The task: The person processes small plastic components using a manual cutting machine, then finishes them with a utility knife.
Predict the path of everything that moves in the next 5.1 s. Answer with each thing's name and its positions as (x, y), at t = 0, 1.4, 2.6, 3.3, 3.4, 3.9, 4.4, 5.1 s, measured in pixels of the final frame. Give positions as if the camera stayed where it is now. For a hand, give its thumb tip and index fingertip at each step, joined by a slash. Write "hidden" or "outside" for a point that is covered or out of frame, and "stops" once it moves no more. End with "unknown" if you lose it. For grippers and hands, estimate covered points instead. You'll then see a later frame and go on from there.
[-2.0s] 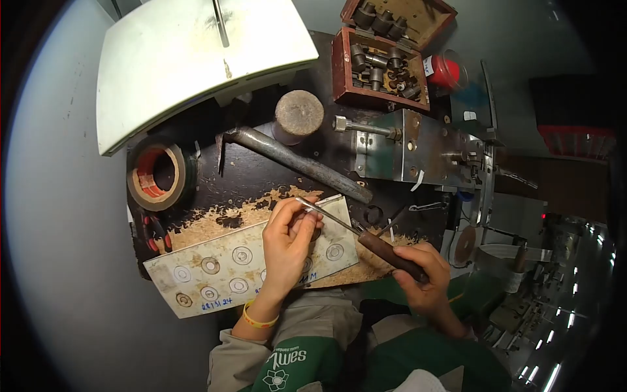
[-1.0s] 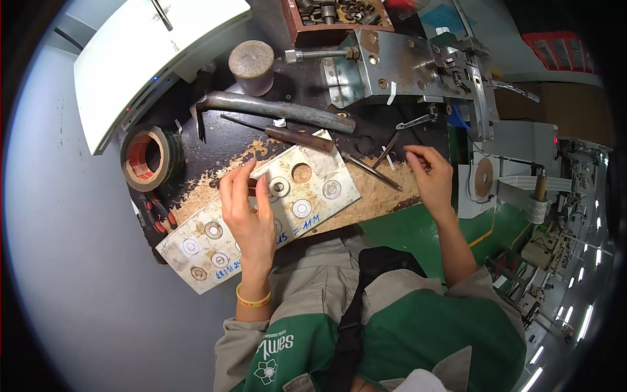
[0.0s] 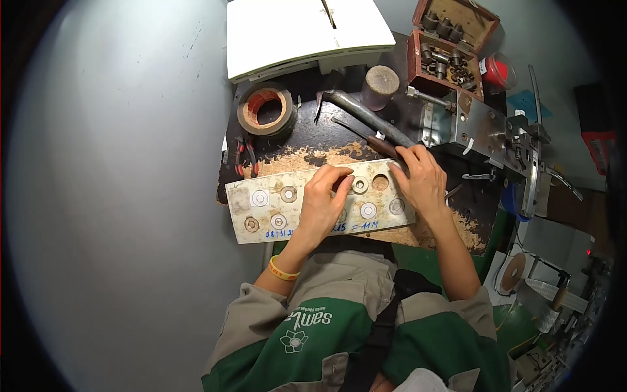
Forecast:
wooden-handled knife: (370, 140) (414, 161) (334, 141) (318, 147) (318, 147) (318, 147) hidden hidden
left hand: (349, 179)/(349, 173) (431, 126)/(443, 142) (350, 144)/(344, 140) (459, 219)/(464, 212) (486, 272)/(491, 264) outside (255, 310)/(256, 301) (319, 252)/(319, 246)
right hand: (396, 166)/(402, 153) (455, 212)/(456, 212) (481, 226)/(483, 223) (483, 211)/(484, 209) (477, 220)/(478, 218) (364, 285)/(367, 281) (334, 228)/(334, 221) (349, 185)/(353, 171)

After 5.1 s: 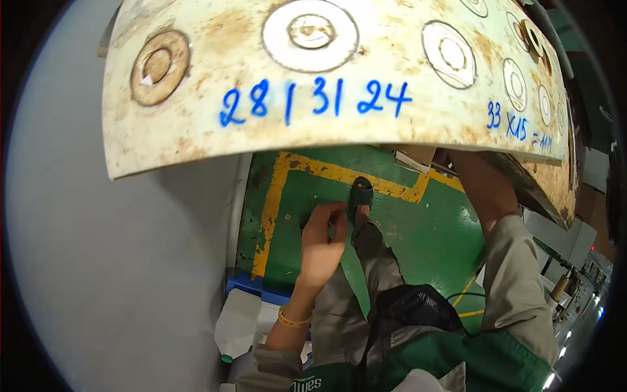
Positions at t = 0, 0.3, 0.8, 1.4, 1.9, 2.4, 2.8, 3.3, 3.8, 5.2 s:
left hand: (345, 217)/(344, 205) (379, 220)/(378, 209) (390, 245)/(389, 233) (374, 251)/(372, 240) (366, 256)/(366, 246) (361, 260)/(359, 252) (367, 257)/(366, 248) (337, 274)/(336, 266) (318, 301)/(318, 296) (343, 286)/(341, 279)
right hand: (399, 95)/(404, 75) (424, 105)/(428, 87) (412, 107)/(416, 86) (389, 103)/(396, 82) (403, 111)/(408, 98) (368, 120)/(367, 106) (361, 119)/(361, 106) (394, 192)/(393, 186) (357, 231)/(357, 226) (423, 304)/(413, 295)

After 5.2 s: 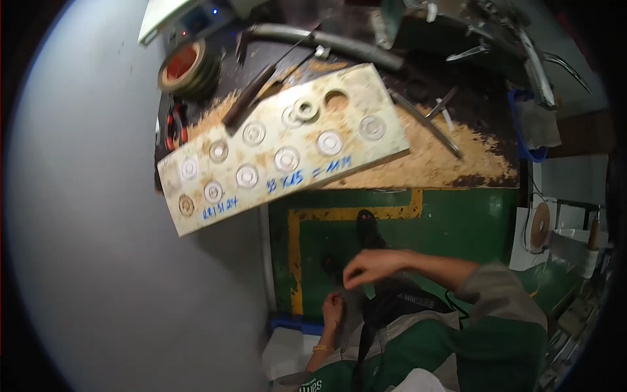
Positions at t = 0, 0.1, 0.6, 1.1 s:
left hand: (338, 297)/(338, 292) (345, 286)/(343, 281) (401, 241)/(398, 232) (411, 89)/(411, 85)
right hand: (349, 287)/(350, 284) (375, 303)/(378, 302) (467, 312)/(458, 310) (486, 103)/(492, 100)

